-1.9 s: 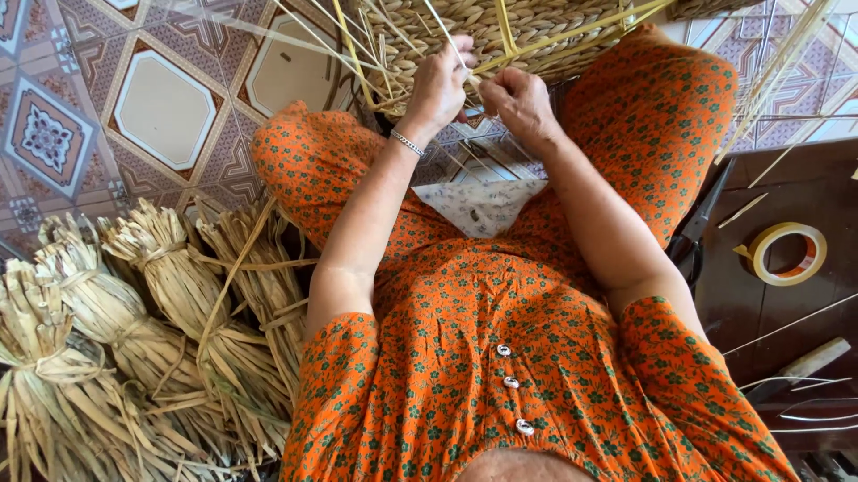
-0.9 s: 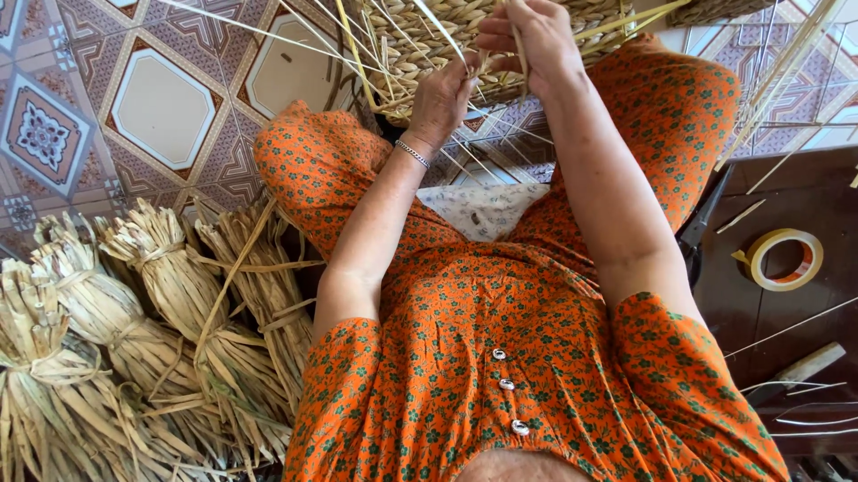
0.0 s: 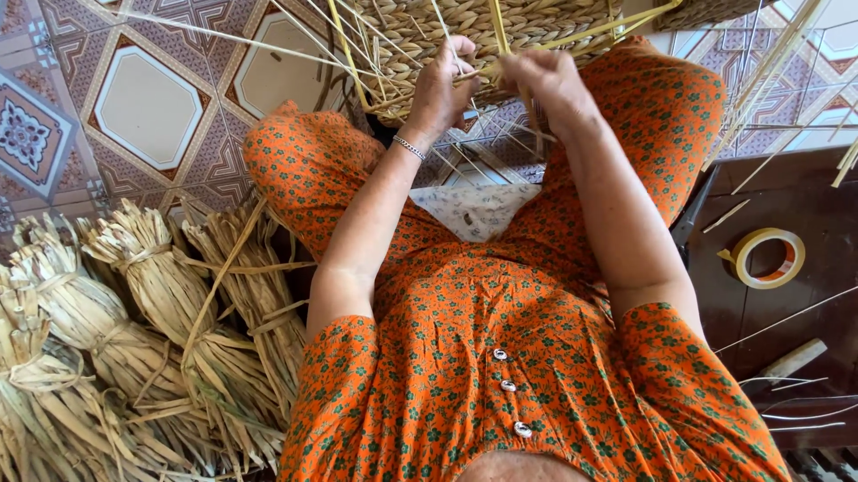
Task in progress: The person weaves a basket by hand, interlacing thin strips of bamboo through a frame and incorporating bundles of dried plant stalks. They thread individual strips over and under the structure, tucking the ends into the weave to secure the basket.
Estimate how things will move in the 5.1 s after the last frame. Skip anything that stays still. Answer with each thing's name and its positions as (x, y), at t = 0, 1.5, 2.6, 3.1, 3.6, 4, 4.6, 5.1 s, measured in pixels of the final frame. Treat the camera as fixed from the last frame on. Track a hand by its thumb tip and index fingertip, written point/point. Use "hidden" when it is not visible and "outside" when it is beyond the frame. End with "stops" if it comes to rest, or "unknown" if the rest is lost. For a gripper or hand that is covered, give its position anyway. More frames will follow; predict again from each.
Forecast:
woven basket with yellow frame: (489, 27) (490, 18) (526, 39) (505, 33) (497, 32) (481, 29) (500, 30) (501, 27)
short dried plant strand: (526, 100) (497, 94) (490, 92) (487, 86) (494, 76) (492, 47) (475, 31) (463, 119)
thin bamboo strip: hidden (765, 117) (461, 70) (473, 42) (468, 28) (460, 22) (457, 30) (458, 18)
left hand: (481, 72)/(473, 45) (481, 79)/(476, 64) (463, 33)/(459, 19) (470, 12)/outside (473, 44)/(471, 37) (479, 56)/(472, 55) (479, 60)/(483, 58) (480, 63)/(481, 67)
right hand: (504, 61)/(504, 73) (744, 156)/(742, 158) (511, 133)/(512, 118) (493, 97)/(504, 98) (511, 85)/(525, 91) (526, 4)/(508, 21) (494, 89)/(492, 84) (485, 91)/(505, 83)

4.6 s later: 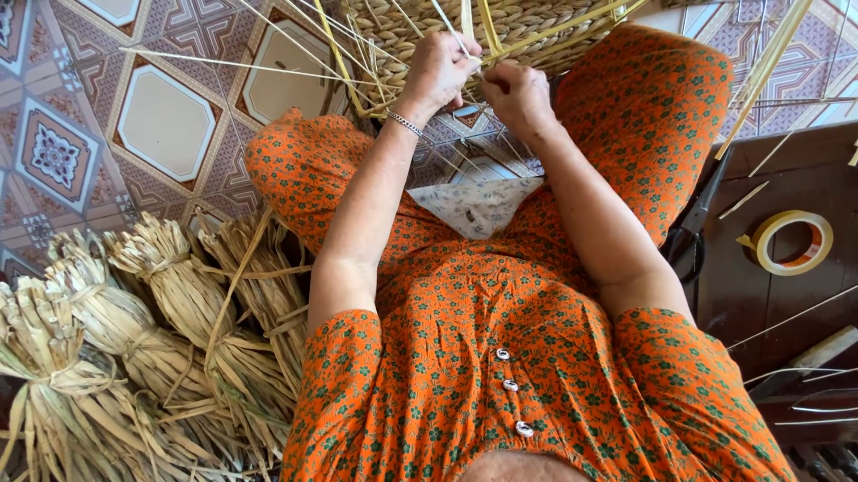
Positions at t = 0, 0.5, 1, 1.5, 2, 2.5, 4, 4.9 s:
woven basket with yellow frame: (483, 27) (483, 23) (483, 24) (469, 22) (441, 23) (458, 19) (471, 17) (471, 16)
short dried plant strand: (468, 27) (460, 116) (485, 73) (494, 56) (451, 13) (521, 24) (520, 52) (501, 54)
thin bamboo strip: (449, 27) (455, 13) (447, 24) (457, 12) hidden hidden hidden outside
left hand: (474, 56)/(477, 53) (476, 58)/(477, 62) (469, 59)/(475, 49) (482, 56)/(487, 38) (473, 54)/(469, 43) (475, 57)/(480, 55) (498, 64)/(506, 59) (476, 64)/(460, 28)
right hand: (490, 84)/(488, 79) (481, 87)/(500, 77) (503, 73)/(496, 77) (508, 46)/(517, 40) (474, 4)/(483, 2) outside (528, 55)/(543, 47) (538, 8)/outside

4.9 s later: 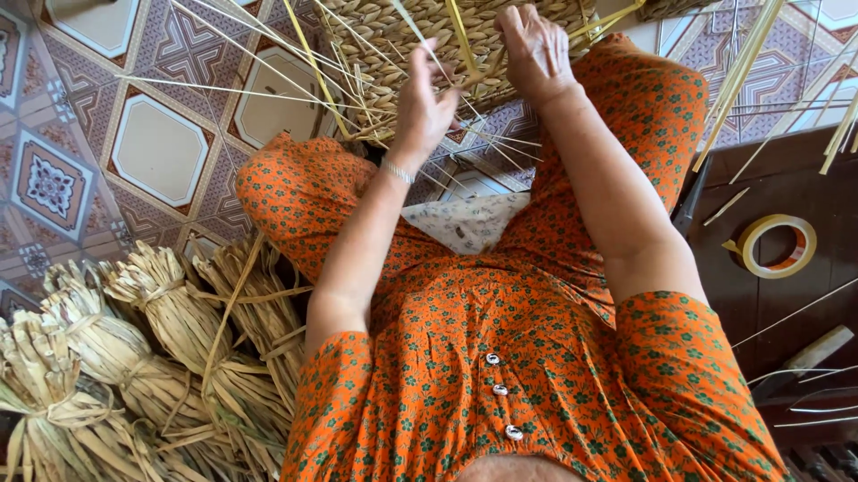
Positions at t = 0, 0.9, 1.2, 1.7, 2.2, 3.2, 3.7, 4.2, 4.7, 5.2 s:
woven basket with yellow frame: (449, 40) (483, 28) (486, 20) (495, 21) (479, 38) (475, 53) (449, 40) (449, 48) (456, 39) (459, 32)
short dried plant strand: (483, 74) (516, 101) (515, 89) (523, 84) hidden hidden hidden hidden hidden hidden
thin bamboo strip: (413, 27) (435, 1) stops
thin bamboo strip: hidden hidden hidden (728, 105) (625, 127) (495, 53) (481, 20) (484, 38) (496, 24) (478, 26)
left hand: (459, 84)/(441, 51) (483, 82)/(494, 83) (478, 75)/(484, 85) (506, 77)/(509, 63) (627, 132)/(631, 125) outside/(486, 12) (488, 54)/(490, 49) (498, 57)/(502, 54) (490, 68)/(494, 71) (495, 67)/(498, 65)
right hand: (515, 30)/(505, 21) (768, 88)/(770, 89) (727, 66)/(737, 84) (731, 119)/(714, 139) (541, 255)/(540, 255) (514, 98)/(516, 93) (508, 49)/(511, 52) (519, 77)/(513, 67) (517, 93)/(511, 88) (500, 81)/(501, 88)

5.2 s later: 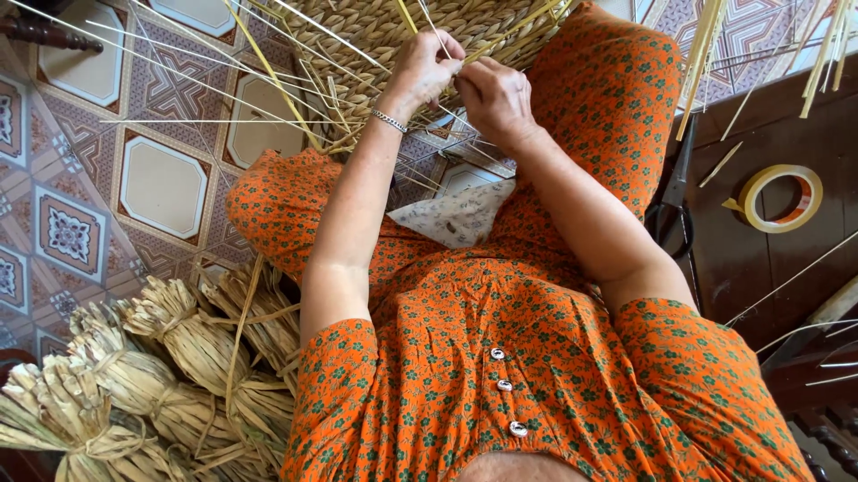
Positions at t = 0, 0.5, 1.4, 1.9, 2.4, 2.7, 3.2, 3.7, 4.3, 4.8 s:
woven basket with yellow frame: (409, 33) (416, 38) (489, 16) (508, 118) (632, 131) (589, 107) (509, 73) (459, 53) (415, 91) (438, 57)
long dried plant stalk: (239, 332) (239, 332) (239, 332) (239, 332) (239, 332) (239, 332) (258, 295) (268, 310) (364, 230) (486, 172)
thin bamboo strip: (433, 24) (444, 21) hidden hidden hidden hidden hidden hidden (355, 144) (355, 144)
left hand: (457, 62)/(460, 59) (469, 70)/(469, 48) (486, 64)/(487, 63) (571, 109)/(564, 112) (689, 165)/(699, 134) (652, 159)/(677, 106) (262, 249)/(272, 256) (287, 304)/(278, 300) (415, 203)/(412, 197) (484, 135)/(468, 143)
right hand: (460, 76)/(463, 83) (484, 48)/(485, 51) (852, 207)/(848, 201) (644, 205)/(643, 194) (680, 176)/(684, 170) (673, 154)/(665, 152) (622, 81)/(620, 95) (548, 41)/(562, 55) (465, 78)/(472, 85) (490, 44)/(490, 56)

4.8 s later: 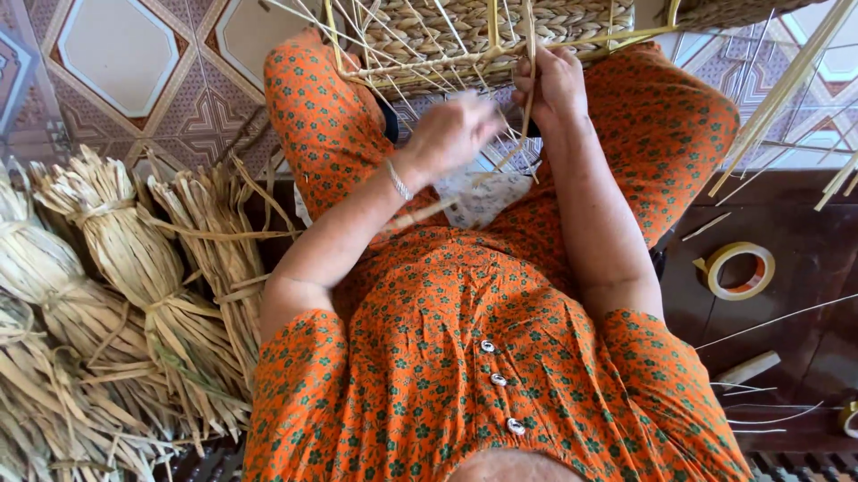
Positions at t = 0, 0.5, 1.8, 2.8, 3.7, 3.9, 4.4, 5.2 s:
woven basket with yellow frame: (489, 27) (499, 10) (447, 35) (495, 21) (498, 3) (489, 0) outside (492, 2)
long dried plant stalk: (503, 161) (498, 178) (577, 194) (544, 205) (610, 82) (621, 49) outside (561, 35)
thin bamboo strip: (509, 24) outside hidden (503, 10) outside outside (497, 3) outside
left hand: (500, 125)/(481, 127) (524, 41)/(520, 43) (517, 38)/(512, 42) (520, 46)/(517, 48) (518, 52)/(524, 49) (520, 53)/(527, 51) (524, 52)/(526, 49) (512, 60)/(524, 44)
right hand: (536, 39)/(531, 50) (571, 48)/(553, 65) (540, 192)/(542, 178) (512, 158)/(500, 160) (595, 52)/(579, 58) (607, 14)/(588, 24) (596, 0)/(602, 10) (529, 102)/(538, 98)

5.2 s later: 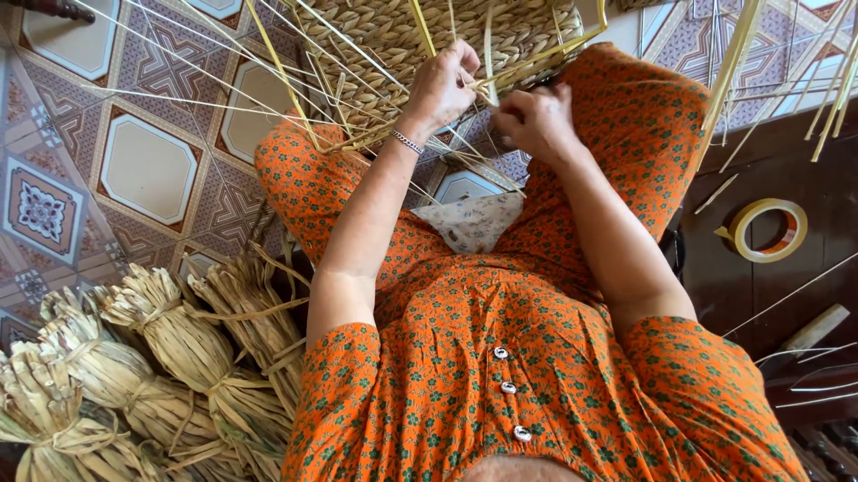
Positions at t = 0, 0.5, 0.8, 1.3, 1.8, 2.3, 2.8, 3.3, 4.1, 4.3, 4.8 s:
woven basket with yellow frame: (429, 47) (424, 46) (426, 45) (430, 43) (431, 46) (446, 35) stops
long dried plant stalk: (488, 60) (562, 20) (495, 19) (474, 115) (501, 104) (496, 99) (495, 93) hidden hidden hidden hidden
thin bamboo strip: hidden hidden hidden hidden hidden hidden (725, 121) (661, 174) (586, 145) (592, 153) (583, 123)
bunch of bamboo strips: (731, 64) (731, 64) (731, 64) (731, 64) (731, 64) (731, 64) (731, 64) (731, 64) (677, 82) (671, 78) (661, 71)
left hand: (469, 86)/(474, 70) (473, 81)/(471, 70) (475, 90)/(482, 84) (467, 89)/(475, 68) (480, 79)/(487, 68) (482, 70)/(491, 63) (482, 73)/(490, 67) (533, 88)/(535, 81) (606, 137)/(606, 138) (615, 115)/(605, 121) (629, 60)/(626, 65)

